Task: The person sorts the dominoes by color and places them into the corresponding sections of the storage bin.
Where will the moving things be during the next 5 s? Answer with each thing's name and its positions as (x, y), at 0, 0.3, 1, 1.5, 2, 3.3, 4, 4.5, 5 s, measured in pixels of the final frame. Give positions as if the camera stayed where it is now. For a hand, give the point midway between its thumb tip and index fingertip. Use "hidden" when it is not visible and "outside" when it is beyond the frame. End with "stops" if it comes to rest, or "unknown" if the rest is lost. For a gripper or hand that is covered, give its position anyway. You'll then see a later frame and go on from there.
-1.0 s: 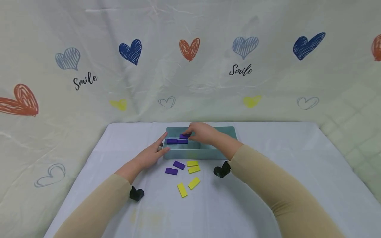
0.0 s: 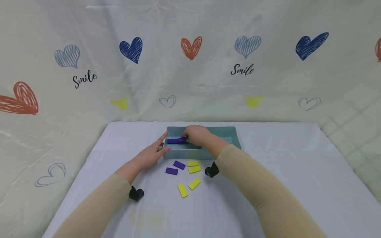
right hand: (189, 140) (188, 140) (188, 141) (187, 140) (188, 139) (203, 161) (190, 167) (185, 168) (184, 169)

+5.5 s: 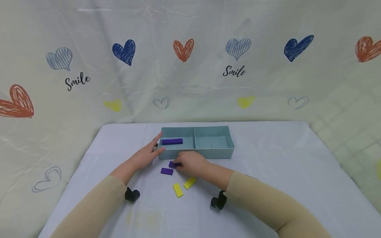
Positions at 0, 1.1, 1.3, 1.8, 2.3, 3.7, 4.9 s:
purple domino: (174, 165) (181, 146) (180, 142) (174, 138) (169, 138) stops
right hand: (179, 168) (187, 148) (186, 143) (179, 139) (175, 138) (173, 137) (195, 153)

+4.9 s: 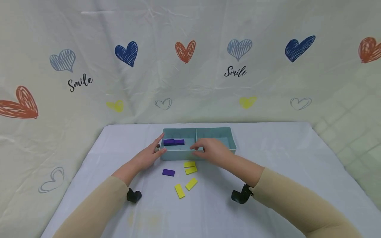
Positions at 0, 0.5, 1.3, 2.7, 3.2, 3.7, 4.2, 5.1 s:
purple domino: (168, 173) (168, 173) (168, 173) (172, 172) (180, 157) (183, 143) (178, 139) (179, 140)
right hand: (197, 154) (197, 161) (179, 173) (178, 173) (186, 158) (189, 144) (184, 140) (186, 141)

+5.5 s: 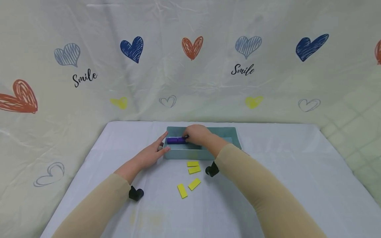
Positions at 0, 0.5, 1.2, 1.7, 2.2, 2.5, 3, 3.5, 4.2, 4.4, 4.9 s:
right hand: (189, 140) (188, 141) (187, 139) (191, 138) (205, 138) (219, 139) (241, 141) stops

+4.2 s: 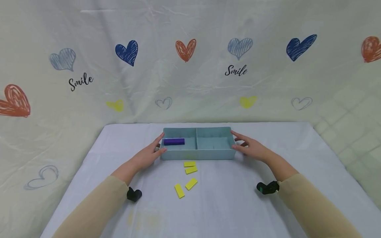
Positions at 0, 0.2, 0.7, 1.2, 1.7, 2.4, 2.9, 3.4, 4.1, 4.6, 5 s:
left hand: (170, 141) (170, 141) (168, 139) (167, 140) (165, 148) (180, 175) (184, 190) (183, 191) (183, 192) (183, 193) (184, 189)

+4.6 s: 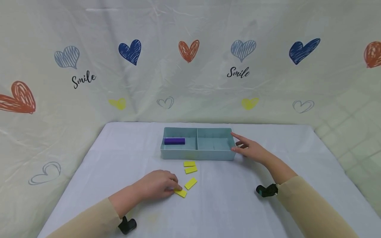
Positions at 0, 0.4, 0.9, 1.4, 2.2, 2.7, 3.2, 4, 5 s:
yellow domino: (180, 192) (182, 187) (186, 169) (194, 152) (217, 139) (224, 143) stops
left hand: (183, 192) (183, 188) (188, 171) (195, 155) (219, 142) (227, 143) (228, 144) (229, 144) (225, 139)

